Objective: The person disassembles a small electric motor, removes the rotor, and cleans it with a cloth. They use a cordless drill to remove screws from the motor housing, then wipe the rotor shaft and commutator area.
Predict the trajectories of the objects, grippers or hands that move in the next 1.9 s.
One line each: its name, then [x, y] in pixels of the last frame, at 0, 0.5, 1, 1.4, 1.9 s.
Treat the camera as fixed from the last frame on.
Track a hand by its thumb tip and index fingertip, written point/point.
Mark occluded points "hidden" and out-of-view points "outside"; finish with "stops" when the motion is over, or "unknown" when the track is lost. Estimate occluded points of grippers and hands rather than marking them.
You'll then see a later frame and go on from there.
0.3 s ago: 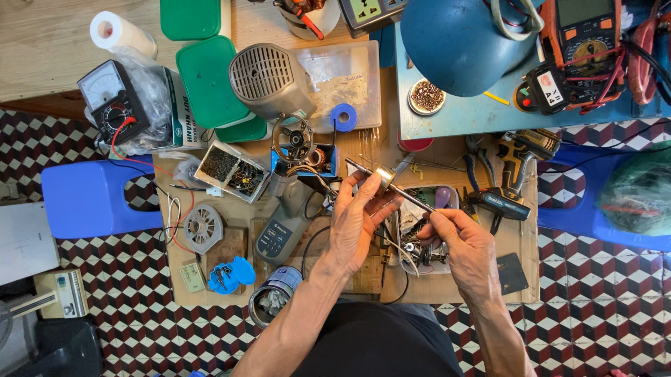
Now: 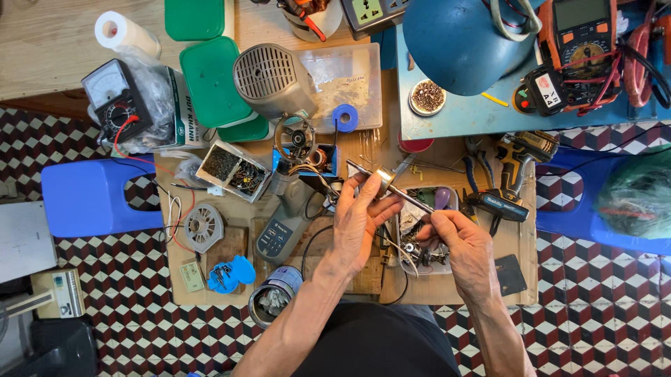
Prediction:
metal motor rotor with shaft: [383, 181] [386, 200] [413, 206] [421, 218] [427, 219]
left hand: [373, 179]/[374, 173] [394, 212]/[385, 188] [311, 162]/[300, 144] [297, 131]/[294, 123] [303, 135]/[297, 125]
right hand: [440, 217]/[425, 220] [401, 208]/[402, 191] [418, 206]/[416, 195] [430, 217]/[425, 207] [433, 219]/[431, 210]

